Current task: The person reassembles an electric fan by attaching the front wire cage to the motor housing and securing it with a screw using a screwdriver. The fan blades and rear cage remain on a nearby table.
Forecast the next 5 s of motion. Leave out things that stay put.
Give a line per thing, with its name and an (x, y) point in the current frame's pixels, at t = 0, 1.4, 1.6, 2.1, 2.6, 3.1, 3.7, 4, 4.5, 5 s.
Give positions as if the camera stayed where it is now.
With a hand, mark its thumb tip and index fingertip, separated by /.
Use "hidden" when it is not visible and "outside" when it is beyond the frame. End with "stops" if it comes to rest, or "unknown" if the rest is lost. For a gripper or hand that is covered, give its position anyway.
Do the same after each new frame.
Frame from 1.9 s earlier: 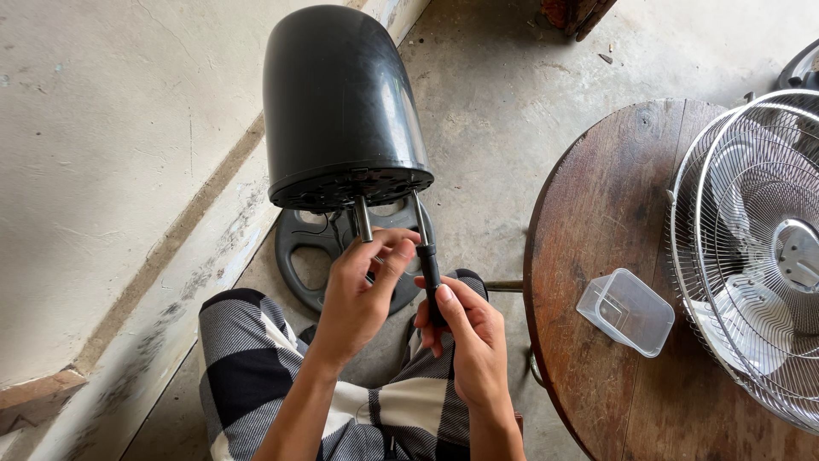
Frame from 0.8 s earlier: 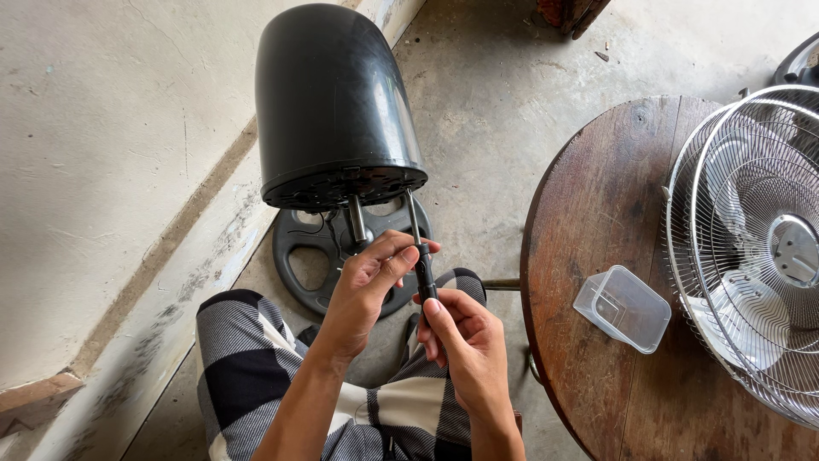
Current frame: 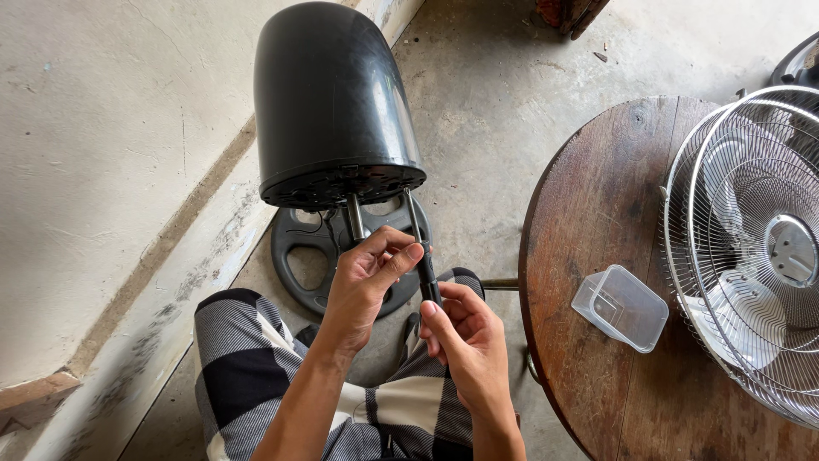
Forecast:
left hand: (416, 251)/(419, 256) (400, 249)/(431, 253) (404, 250)/(429, 255) (408, 251)/(426, 256) (412, 252)/(427, 255) (417, 254)/(429, 255) (404, 253)/(432, 256) (410, 253)/(424, 252) (399, 250)/(432, 253) (416, 250)/(425, 248)
right hand: (428, 304)/(423, 290) (417, 308)/(410, 309) (418, 308)/(407, 312) (418, 309)/(401, 315) (423, 309)/(401, 315) (426, 307)/(402, 315) (442, 303)/(408, 321) stops

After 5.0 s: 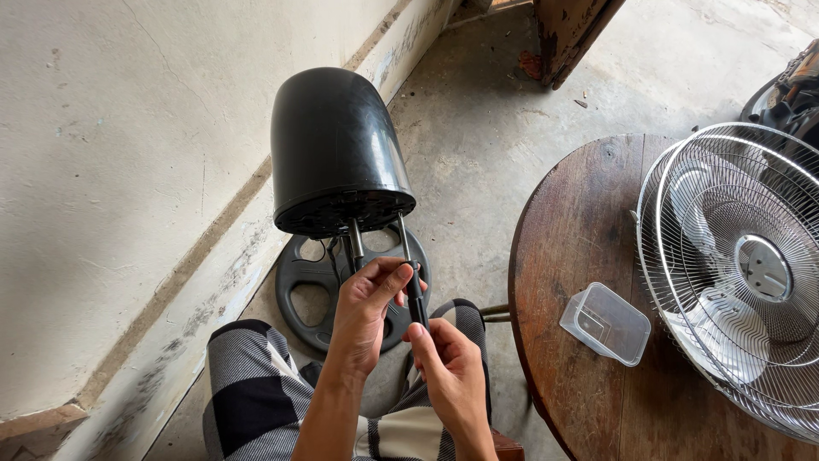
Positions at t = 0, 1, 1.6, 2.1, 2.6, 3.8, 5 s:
right hand: (416, 326)/(406, 340) (420, 329)/(408, 340) (424, 327)/(405, 340) (429, 325)/(405, 341) (419, 331)/(412, 337) (432, 322)/(405, 341) (419, 331)/(405, 341)

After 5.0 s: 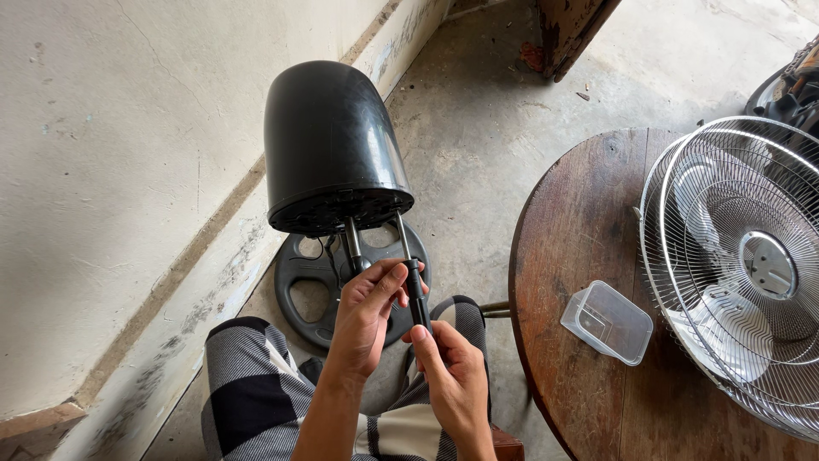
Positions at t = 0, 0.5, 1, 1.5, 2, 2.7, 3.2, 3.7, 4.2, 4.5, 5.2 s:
black-handled screwdriver: (413, 277) (414, 277) (414, 281) (432, 297) (454, 314) (529, 337) (548, 339) (545, 339) (542, 339) (543, 337) (543, 353)
left hand: (400, 269)/(417, 269) (401, 270)/(416, 269) (402, 275)/(420, 273) (424, 300)/(435, 286) (450, 299)/(454, 291) (523, 339)/(522, 315) (538, 341)/(527, 329) (541, 341)/(535, 332) (541, 342)/(535, 333) (540, 343)/(534, 332) (557, 349)/(551, 336)
right hand: (419, 330)/(405, 340) (420, 332)/(407, 340) (415, 337)/(412, 346) (430, 339)/(429, 322) (454, 357)/(457, 337) (524, 372)/(527, 359) (547, 374)/(549, 360) (550, 370)/(558, 356) (549, 371)/(558, 355) (547, 372)/(562, 354) (566, 382)/(588, 363)

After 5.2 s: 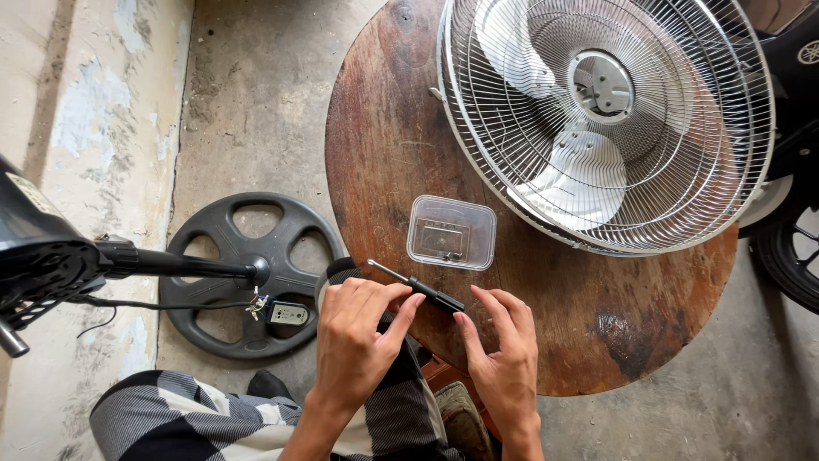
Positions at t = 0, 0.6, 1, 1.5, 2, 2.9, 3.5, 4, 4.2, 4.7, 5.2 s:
wire fan cage with open center ring: (601, 86) (601, 86) (601, 86) (601, 86) (618, 107) (644, 53) outside (282, 104) (177, 166) outside outside
left hand: (418, 302)/(407, 292) (483, 281)/(473, 250) (502, 197)/(485, 161) (463, 151)/(449, 109) (451, 119)/(426, 62) (418, 86)/(401, 46) (212, 158)/(140, 101) outside outside outside outside
right hand: (460, 317)/(476, 288) (566, 321)/(598, 291) (631, 282)/(658, 265) (640, 257)/(685, 251) (640, 255)/(662, 244) (665, 243)/(690, 224) (648, 215)/(659, 195) (571, 204)/(567, 171) (534, 210)/(530, 175) (443, 232)/(433, 208) (358, 177)/(363, 168)

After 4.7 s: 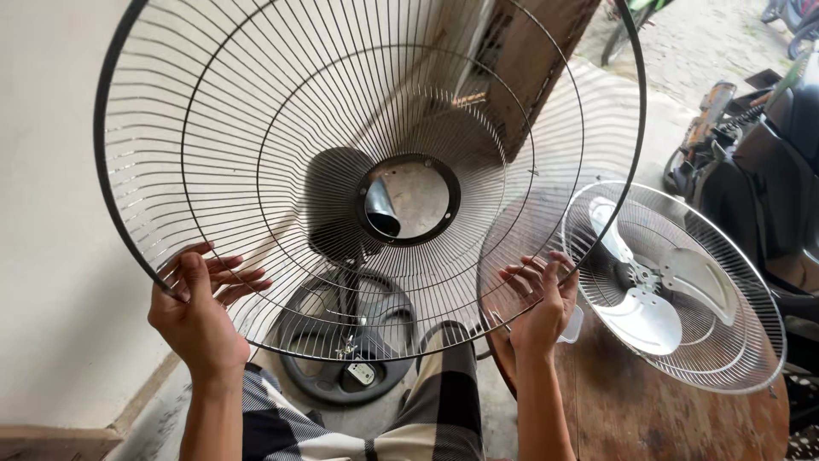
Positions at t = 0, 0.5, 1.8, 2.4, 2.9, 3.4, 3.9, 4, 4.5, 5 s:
wire fan cage with open center ring: (407, 200) (356, 219) (344, 233) stops
left hand: (191, 252)/(212, 249) (152, 277)/(178, 275) (171, 265)/(188, 261) (189, 270)/(204, 265) (194, 272)/(206, 270) (195, 270)/(200, 266) (188, 273)/(148, 261) (196, 272)/(145, 252) (244, 264)/(218, 249) (319, 296)/(322, 276)
right hand: (557, 265)/(552, 253) (524, 219)/(521, 220) (502, 221)/(494, 220) (495, 227)/(488, 227) (490, 224)/(483, 221) (489, 221)/(484, 219) (477, 225)/(503, 202) (471, 227)/(501, 201) (431, 241)/(453, 206) (407, 270)/(422, 232)

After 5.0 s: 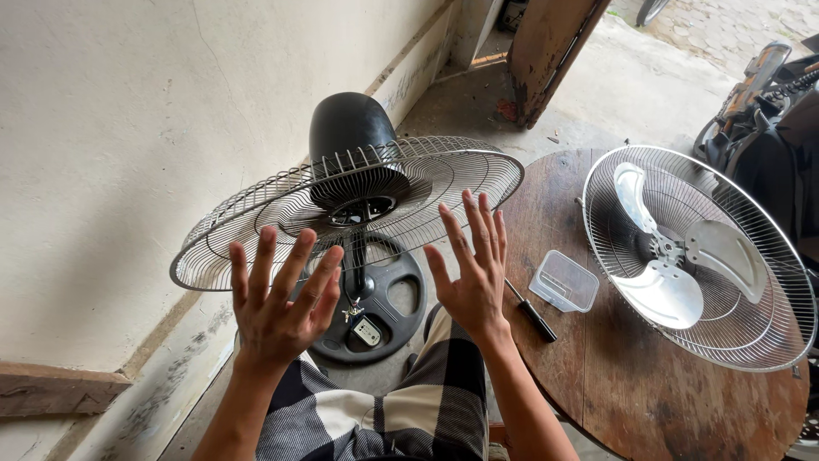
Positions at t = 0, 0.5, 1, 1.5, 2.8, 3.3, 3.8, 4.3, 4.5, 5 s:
small dark screw: hidden hidden hidden hidden hidden hidden hidden (554, 286) (550, 294) (512, 310)
left hand: (335, 271)/(339, 250) (406, 291)/(416, 265) (482, 306)/(494, 277) (529, 311)/(540, 281) (534, 289)/(543, 279) (537, 289)/(544, 279) (537, 289)/(542, 278) (544, 291)/(549, 269) (545, 297)/(552, 277) (508, 308)/(513, 290)
right hand: (426, 248)/(444, 208) (441, 289)/(457, 248) (505, 320)/(521, 285) (582, 316)/(589, 293) (558, 315)/(551, 305) (554, 317)/(543, 302) (557, 316)/(538, 294) (560, 292)/(555, 280) (558, 298)/(554, 286) (519, 314)/(517, 302)

